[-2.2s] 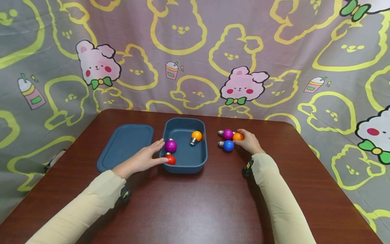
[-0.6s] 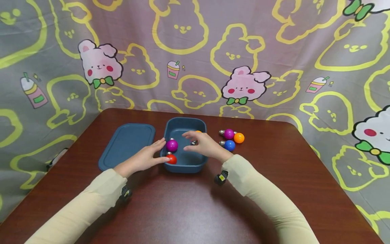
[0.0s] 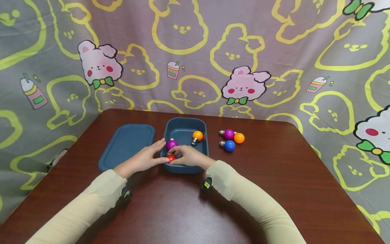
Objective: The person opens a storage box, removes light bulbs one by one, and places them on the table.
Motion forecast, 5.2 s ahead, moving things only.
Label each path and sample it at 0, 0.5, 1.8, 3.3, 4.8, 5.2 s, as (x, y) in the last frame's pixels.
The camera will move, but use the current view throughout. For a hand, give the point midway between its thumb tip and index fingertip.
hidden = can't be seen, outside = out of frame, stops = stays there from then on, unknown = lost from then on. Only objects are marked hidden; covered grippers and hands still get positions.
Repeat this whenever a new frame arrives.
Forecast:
red light bulb: (171, 159) (171, 159) (192, 141) (252, 136) hidden (249, 138)
right hand: (169, 159) (168, 161) (190, 141) (251, 135) unknown

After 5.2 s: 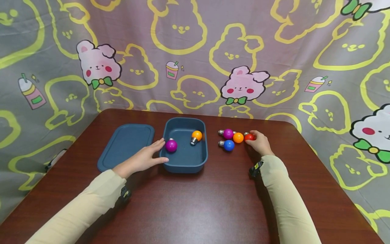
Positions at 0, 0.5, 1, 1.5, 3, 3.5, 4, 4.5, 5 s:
purple light bulb: (171, 145) (171, 145) (171, 145) (171, 145) (170, 146) (170, 153) (171, 154) (182, 139) (212, 128)
right hand: (248, 136) (247, 137) (248, 130) (229, 117) (170, 144) (168, 151) (170, 151) (182, 137) (213, 126)

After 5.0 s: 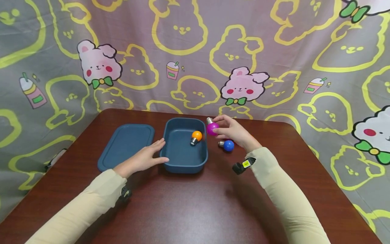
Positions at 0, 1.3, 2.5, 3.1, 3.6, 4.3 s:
purple light bulb: (212, 128) (245, 148) stops
right hand: (213, 126) (245, 148) (244, 149) (244, 149) stops

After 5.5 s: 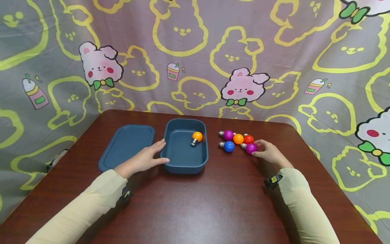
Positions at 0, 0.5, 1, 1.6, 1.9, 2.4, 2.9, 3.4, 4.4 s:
orange light bulb: (197, 138) (197, 138) (197, 138) (197, 138) (197, 138) (197, 139) (192, 143) (192, 150) (219, 126)
right hand: (253, 149) (259, 144) (243, 115) (198, 120) (189, 128) (188, 134) (188, 143) (188, 151) (217, 126)

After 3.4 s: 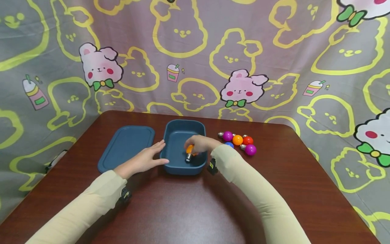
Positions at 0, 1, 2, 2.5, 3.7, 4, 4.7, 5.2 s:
orange light bulb: (191, 150) (218, 127) (252, 141) (265, 147) (266, 149) (265, 150) stops
right hand: (188, 152) (216, 127) unknown

